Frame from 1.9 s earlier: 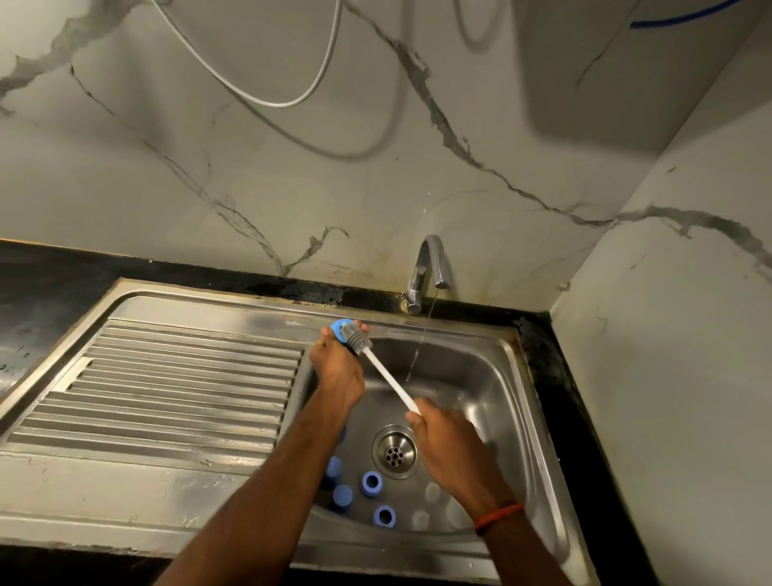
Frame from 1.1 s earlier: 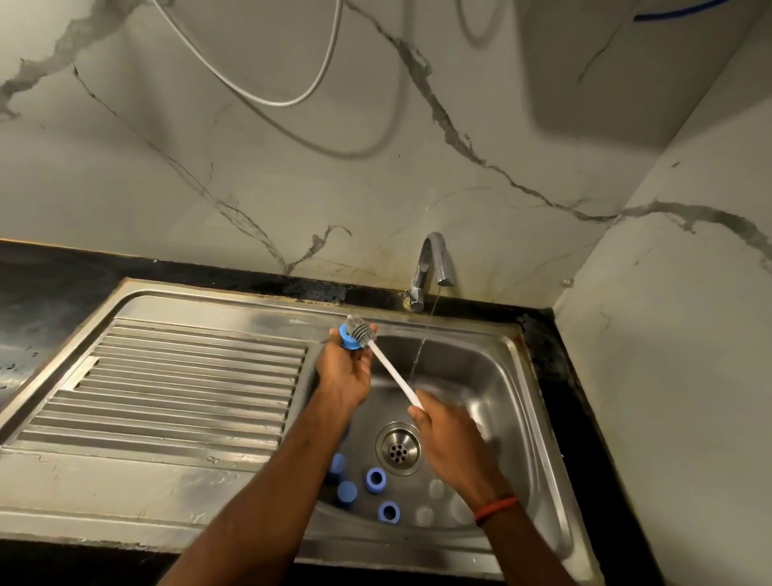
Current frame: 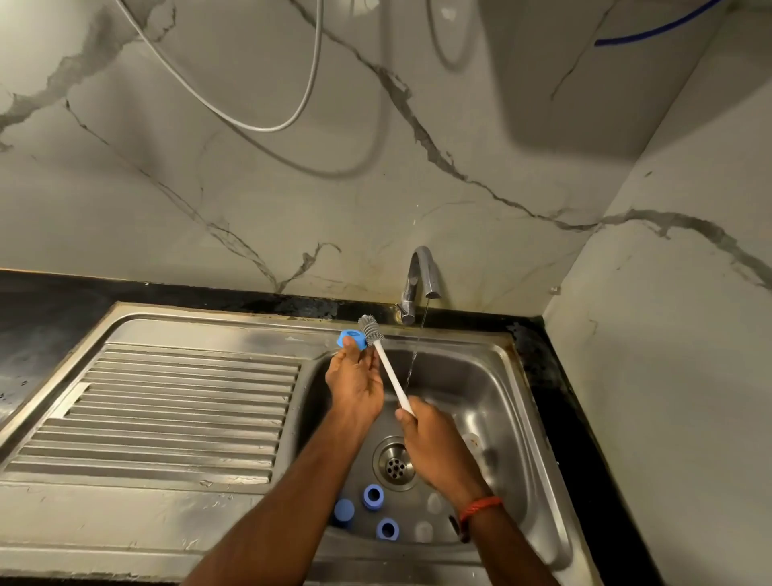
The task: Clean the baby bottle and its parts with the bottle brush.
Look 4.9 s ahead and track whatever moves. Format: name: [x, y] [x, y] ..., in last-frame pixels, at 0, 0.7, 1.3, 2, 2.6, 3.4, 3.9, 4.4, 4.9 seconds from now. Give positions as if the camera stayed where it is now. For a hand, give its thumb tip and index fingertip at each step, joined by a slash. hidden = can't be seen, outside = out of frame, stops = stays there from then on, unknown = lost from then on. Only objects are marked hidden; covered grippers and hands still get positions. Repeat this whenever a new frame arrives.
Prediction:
white bottle brush with grey bristles: [397, 387] [391, 394] [442, 388] [438, 397] [445, 391] [422, 406] [412, 407] [425, 405] [414, 401]
light blue bottle screw ring: [351, 340] [348, 349] [373, 385] [363, 422] [356, 449] stops
blue dome bottle cap: hidden hidden hidden hidden hidden [374, 374] [372, 377] [343, 365] [340, 367]
left hand: [355, 340]/[363, 338] [357, 347]/[362, 348] [385, 389]/[377, 378] [360, 442]/[360, 434] [345, 441]/[349, 422] [365, 354]/[379, 360] [350, 353]/[371, 360] [316, 342]/[348, 357] [320, 346]/[342, 353]
right hand: [399, 407]/[398, 424] [392, 414]/[393, 430] [448, 406]/[445, 419] [443, 417]/[439, 422] [450, 409]/[447, 410] [435, 427]/[427, 429] [421, 423]/[422, 439] [439, 419]/[428, 393] [423, 409]/[411, 385]

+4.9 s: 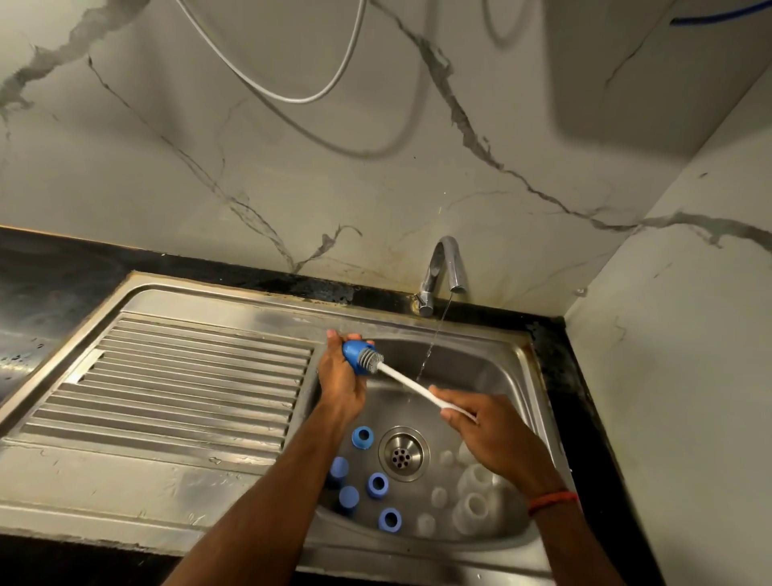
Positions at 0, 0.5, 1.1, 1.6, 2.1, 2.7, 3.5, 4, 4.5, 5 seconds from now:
white bottle brush with grey bristles: [432, 398] [418, 401] [435, 402] [438, 377] [426, 376] [418, 398] [417, 387] [413, 389] [419, 381] [416, 370]
blue dome bottle cap: [356, 355] [362, 357] [367, 358] [386, 336] [382, 339] [357, 349] [353, 337] [351, 333] [368, 342] [369, 332]
left hand: [337, 332]/[358, 340] [336, 331]/[362, 341] [349, 325]/[366, 347] [364, 326]/[380, 328] [366, 327]/[378, 330] [346, 329]/[371, 337] [324, 321]/[380, 328] [330, 319]/[356, 333] [352, 326]/[370, 337] [357, 321]/[371, 327]
right hand: [441, 407]/[429, 380] [432, 416]/[420, 398] [451, 418]/[437, 392] [447, 404]/[440, 379] [434, 402]/[428, 374] [430, 419]/[420, 392] [421, 403]/[418, 379] [420, 415]/[417, 387] [425, 403]/[423, 373] [421, 387]/[420, 357]

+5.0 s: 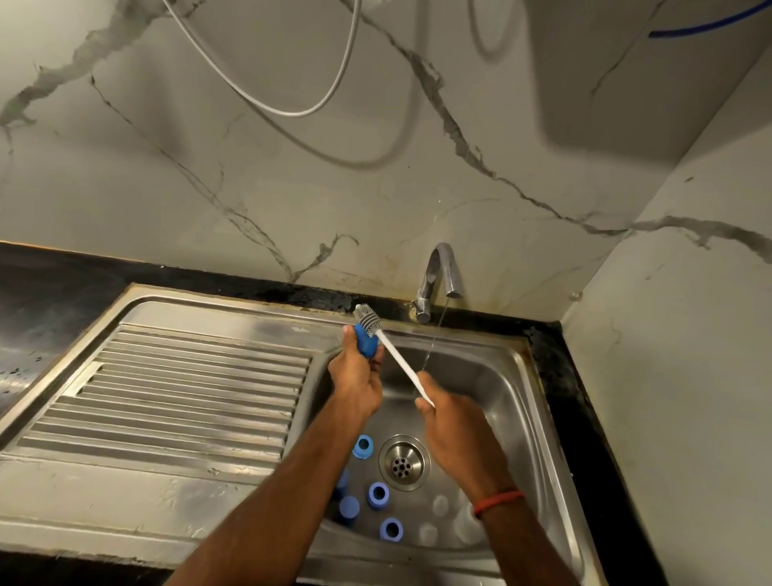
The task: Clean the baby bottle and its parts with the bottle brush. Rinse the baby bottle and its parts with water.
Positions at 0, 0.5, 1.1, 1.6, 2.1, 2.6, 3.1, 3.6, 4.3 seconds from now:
white bottle brush with grey bristles: [413, 377] [397, 395] [446, 407] [466, 416] [463, 406] [465, 415] [478, 425] [523, 444] [609, 465]
blue dome bottle cap: [365, 341] [337, 339] [345, 329] [368, 381] [357, 405] [347, 428] [338, 449] stops
left hand: [353, 331]/[368, 336] [329, 335]/[353, 335] [328, 321]/[347, 333] [377, 386]/[369, 368] [355, 420]/[360, 406] [343, 435]/[347, 425] [364, 419]/[368, 402] [442, 422]/[434, 407] [566, 458]/[552, 436]
right hand: [418, 394]/[416, 365] [405, 416]/[402, 384] [453, 428]/[446, 401] [472, 435]/[467, 415] [471, 426]/[468, 405] [472, 430]/[468, 414] [489, 433]/[481, 433] [540, 463]/[532, 457] [633, 521]/[628, 475]

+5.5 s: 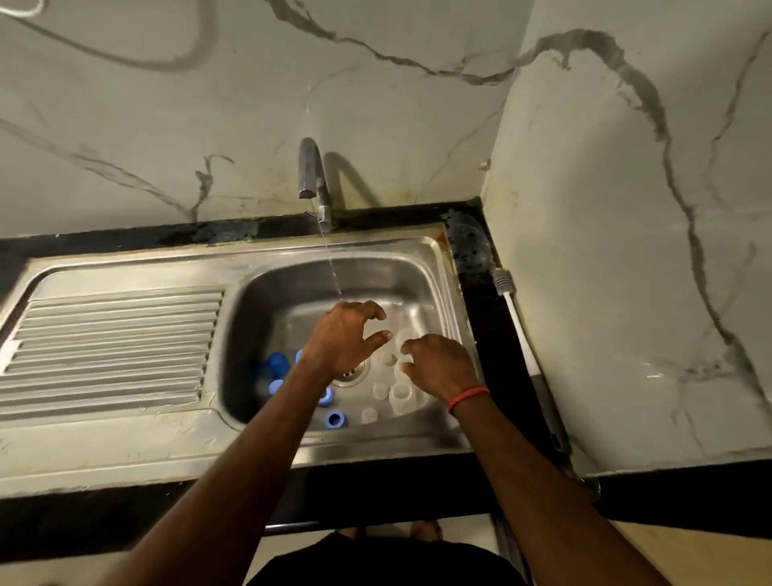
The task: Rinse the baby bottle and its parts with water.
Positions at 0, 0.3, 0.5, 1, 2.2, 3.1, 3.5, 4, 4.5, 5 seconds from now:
clear baby bottle: [402, 398] [402, 398] [392, 381] [365, 338] [335, 263] [328, 254] [330, 239] [315, 251] [322, 249] [323, 241]
left hand: [390, 332]/[382, 316] [365, 352]/[358, 338] [361, 357]/[353, 345] [342, 331]/[334, 316] [305, 251]/[310, 205] [299, 252]/[303, 234] [290, 249]/[298, 236] [293, 238]/[301, 229] [298, 223]/[310, 231] [309, 216]/[331, 231]
right hand: [404, 359]/[405, 348] [403, 376]/[397, 371] [398, 382]/[394, 378] [354, 346]/[361, 326] [319, 251]/[332, 241] [318, 243]/[331, 227] [317, 237]/[329, 213] [311, 235]/[322, 217] [322, 229]/[327, 216] [320, 200]/[313, 198]

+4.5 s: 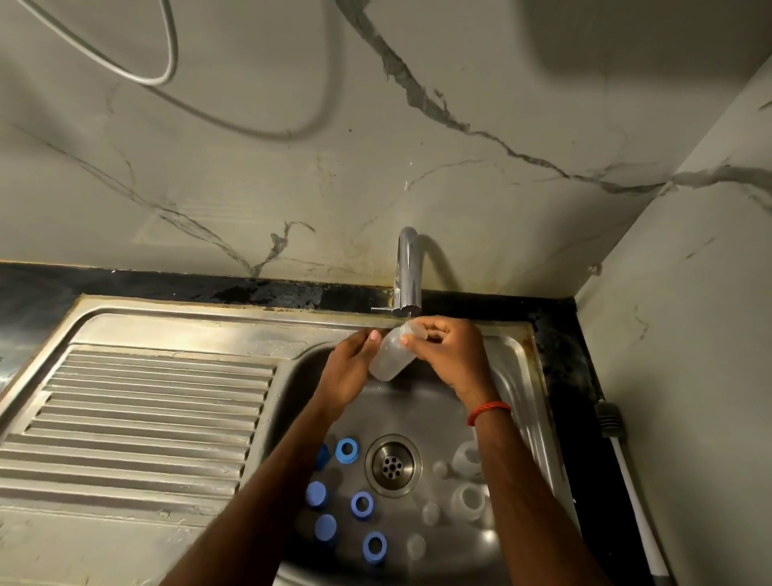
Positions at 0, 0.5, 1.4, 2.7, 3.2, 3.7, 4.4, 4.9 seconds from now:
clear baby bottle: [396, 352] [399, 344] [413, 365] [407, 351] [418, 347] [406, 348] [407, 350] [402, 382]
left hand: [381, 329]/[388, 334] [393, 321]/[414, 339] [407, 337]/[409, 320] [375, 323]/[394, 308] [339, 322]/[369, 327] [340, 327]/[368, 336] [385, 333]/[399, 332] [389, 353]/[404, 366]
right hand: [405, 336]/[411, 320] [408, 303]/[401, 300] [409, 313]/[401, 314] [394, 339]/[398, 326] [404, 351]/[415, 321] [397, 360]/[407, 327] [418, 322]/[421, 311] [381, 351]/[386, 355]

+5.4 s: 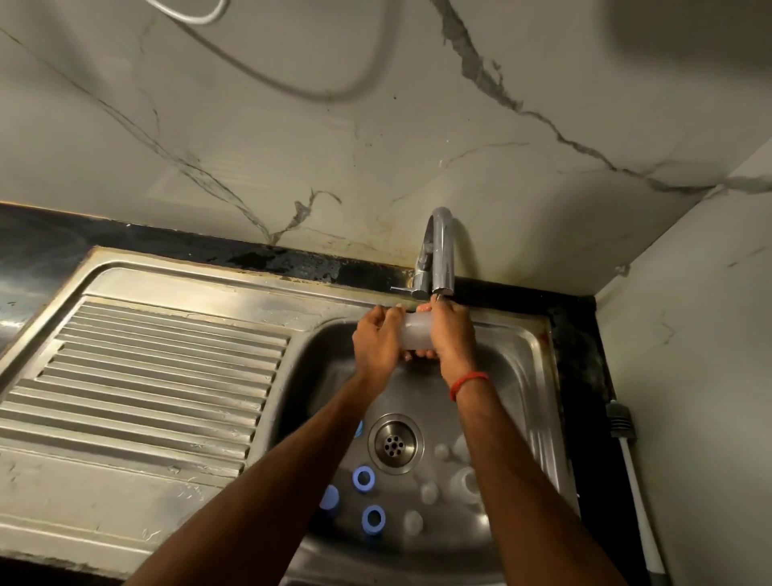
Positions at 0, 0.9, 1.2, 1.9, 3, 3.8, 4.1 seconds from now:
clear baby bottle: [416, 331] [433, 343] [442, 351] [365, 342] [60, 406] [56, 425] [60, 425]
left hand: [397, 308]/[403, 314] [415, 325]/[419, 332] [404, 336]/[406, 345] [324, 341]/[334, 340] [17, 391]/[34, 394] [4, 397]/[19, 393] [4, 373]/[21, 361]
right hand: [433, 294]/[416, 308] [426, 346]/[432, 322] [434, 360]/[443, 325] [346, 361]/[371, 304] [66, 436]/[57, 369] [63, 452]/[50, 392] [95, 431]/[87, 363]

